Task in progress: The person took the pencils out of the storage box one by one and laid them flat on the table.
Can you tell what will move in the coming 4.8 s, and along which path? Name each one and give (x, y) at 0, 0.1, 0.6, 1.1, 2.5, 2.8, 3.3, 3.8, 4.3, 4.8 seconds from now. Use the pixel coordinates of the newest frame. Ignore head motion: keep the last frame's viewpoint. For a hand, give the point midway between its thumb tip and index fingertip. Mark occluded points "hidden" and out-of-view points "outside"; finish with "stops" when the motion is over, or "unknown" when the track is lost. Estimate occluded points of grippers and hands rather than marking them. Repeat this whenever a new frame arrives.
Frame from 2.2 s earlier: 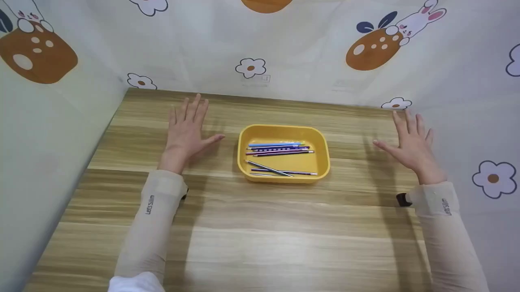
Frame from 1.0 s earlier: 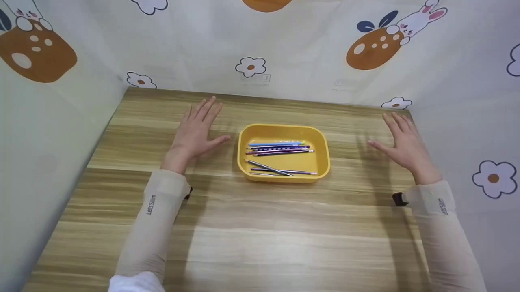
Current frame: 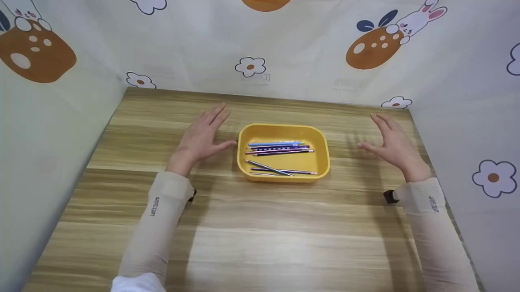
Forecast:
left hand: (230, 128) (231, 130) (237, 138) (241, 146) (243, 151) (243, 151) unknown
right hand: (362, 132) (361, 133) (354, 133) (349, 131) (320, 126) (308, 127) (286, 129) (269, 135) (266, 152) (264, 160)

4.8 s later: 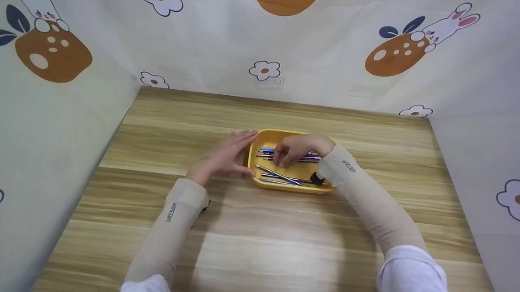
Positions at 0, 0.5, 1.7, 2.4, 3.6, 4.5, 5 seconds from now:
teal-blue pencil: (281, 177) (285, 183) (292, 175) (299, 166) (320, 158) (347, 147) (364, 144)
dark purple striped pencil: (293, 179) hidden hidden (294, 165) stops
right hand: (275, 167) (270, 179) (275, 176) (279, 165) (301, 157) (326, 147) (343, 143)

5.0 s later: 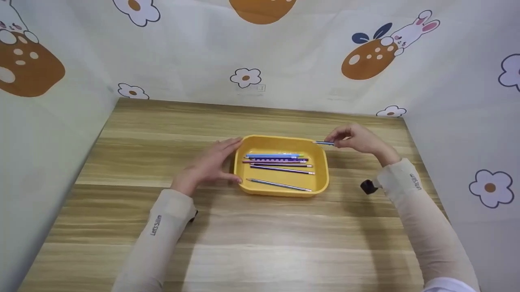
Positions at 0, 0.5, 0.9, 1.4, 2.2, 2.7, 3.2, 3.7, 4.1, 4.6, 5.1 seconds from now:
teal-blue pencil: (345, 144) (354, 142) (356, 146) (354, 152) stops
right hand: (326, 145) (338, 143) (342, 147) (341, 153) (342, 154) (342, 155) (341, 154) (339, 151) (338, 147) (329, 146) (317, 147)

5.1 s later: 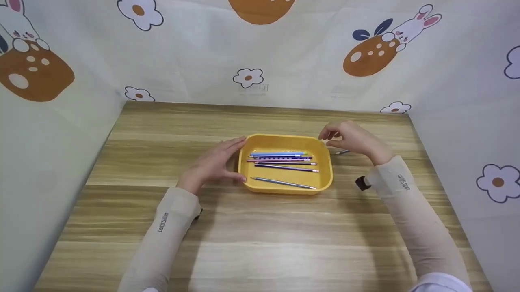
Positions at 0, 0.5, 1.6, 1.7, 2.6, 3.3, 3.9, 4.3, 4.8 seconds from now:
teal-blue pencil: (284, 182) (284, 182) (284, 182) (284, 182) (284, 182) (284, 185) (285, 186) (285, 180) (288, 168)
right hand: (320, 144) (305, 147) (277, 157) (276, 159) (274, 176) (276, 190) (282, 188) (280, 183) (280, 171)

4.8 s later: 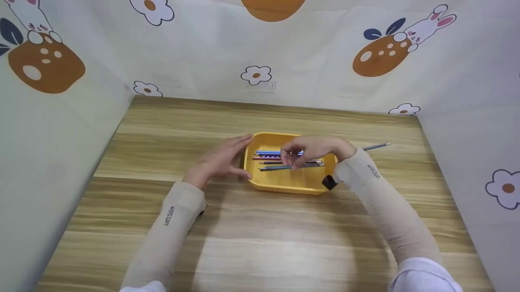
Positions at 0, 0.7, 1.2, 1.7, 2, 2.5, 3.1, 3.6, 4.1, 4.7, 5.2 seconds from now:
teal-blue pencil: (293, 166) (312, 160) (337, 163) (351, 166) (358, 169) (368, 168) (375, 164) (376, 164) (374, 162) (373, 159) (372, 156)
right hand: (285, 170) (305, 162) (328, 165) (342, 169) (349, 171) (360, 171) (368, 167) (370, 167) (369, 164) (367, 160) (365, 157)

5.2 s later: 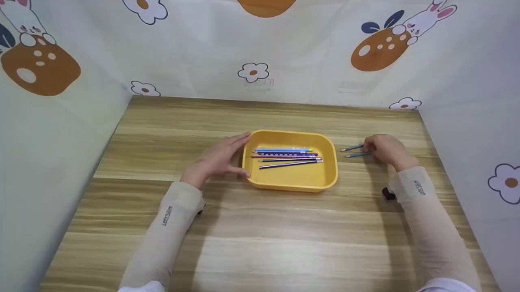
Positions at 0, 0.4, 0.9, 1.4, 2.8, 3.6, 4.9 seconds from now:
right hand: (365, 153) (366, 154) (368, 154) (365, 152) (330, 142) (313, 142) (288, 146)

